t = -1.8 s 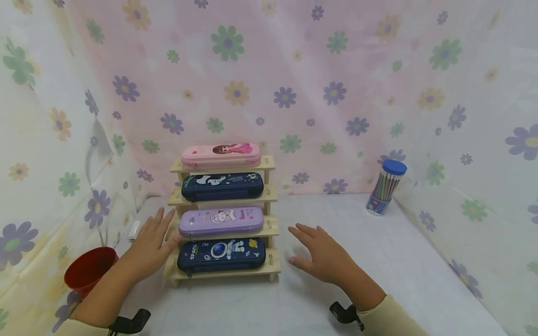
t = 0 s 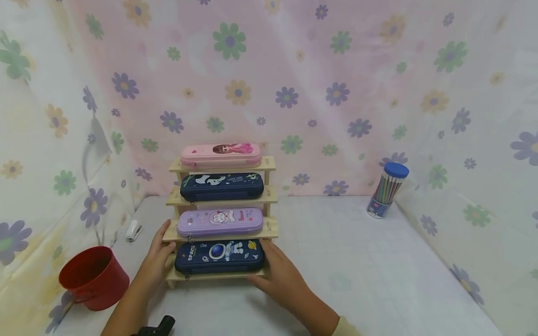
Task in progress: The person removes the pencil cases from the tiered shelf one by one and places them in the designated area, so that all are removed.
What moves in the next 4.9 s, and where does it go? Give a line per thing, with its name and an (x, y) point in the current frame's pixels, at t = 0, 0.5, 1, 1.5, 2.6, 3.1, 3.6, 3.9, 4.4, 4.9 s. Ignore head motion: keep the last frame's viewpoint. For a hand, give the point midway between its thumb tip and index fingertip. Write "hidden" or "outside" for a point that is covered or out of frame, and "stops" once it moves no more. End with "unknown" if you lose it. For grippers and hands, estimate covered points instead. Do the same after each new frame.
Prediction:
navy astronaut pencil case: (219, 256) (220, 256) (220, 256) (221, 257) (224, 260) (230, 263) (241, 264) (249, 263) (262, 260) (272, 259)
right hand: (257, 258) (254, 258) (254, 256) (255, 256) (259, 258) (266, 259) (276, 259) (284, 259) (296, 257) (306, 256)

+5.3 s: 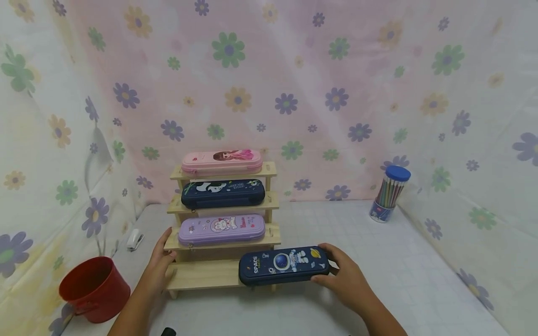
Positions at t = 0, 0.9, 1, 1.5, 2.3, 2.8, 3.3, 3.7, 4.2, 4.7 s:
navy astronaut pencil case: (284, 264) (309, 261) (313, 261) (329, 256) (327, 244) (322, 233) (324, 225) stops
right hand: (319, 261) (343, 259) (347, 258) (362, 255) (358, 242) (350, 230) (352, 223) stops

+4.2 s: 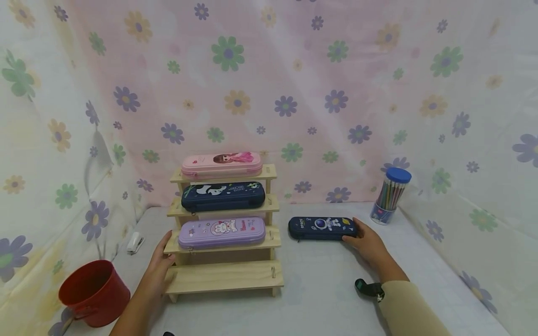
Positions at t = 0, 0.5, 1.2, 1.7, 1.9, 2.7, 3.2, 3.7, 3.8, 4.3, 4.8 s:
right hand: (353, 228) (354, 226) (337, 220) (302, 227) (292, 230) (268, 229) (257, 230) (253, 229) (254, 229) (256, 231) (259, 232)

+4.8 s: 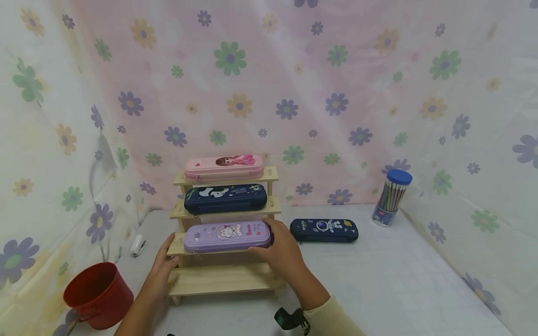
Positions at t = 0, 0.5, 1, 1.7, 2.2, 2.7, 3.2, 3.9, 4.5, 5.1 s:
purple bunny pencil case: (228, 236) (238, 238) (246, 242) (265, 243) (278, 242) (294, 240) (310, 239) (329, 241) (331, 250) (331, 251)
right hand: (261, 233) (271, 234) (279, 237) (300, 239) (312, 241) (329, 239) (345, 240) (362, 243) (362, 248) (362, 251)

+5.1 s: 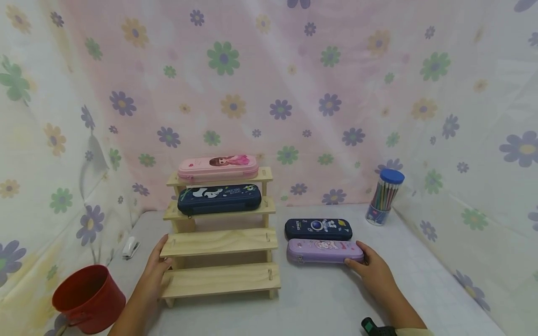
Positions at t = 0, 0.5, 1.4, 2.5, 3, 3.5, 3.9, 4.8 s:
right hand: (356, 250) (357, 251) (358, 252) (316, 238) (284, 220) (267, 204) (258, 197) (251, 195)

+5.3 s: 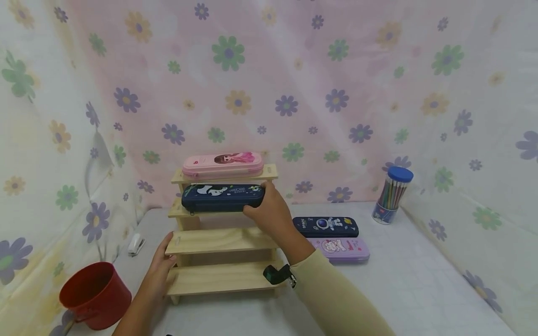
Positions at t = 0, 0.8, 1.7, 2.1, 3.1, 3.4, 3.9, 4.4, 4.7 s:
navy panda pencil case: (224, 197) (232, 201) (251, 211) (260, 213) (287, 223) (302, 227) (318, 238) (331, 247) (332, 258)
right hand: (258, 195) (267, 198) (288, 209) (298, 213) (326, 226) (341, 230) (356, 240) (367, 250) (367, 257)

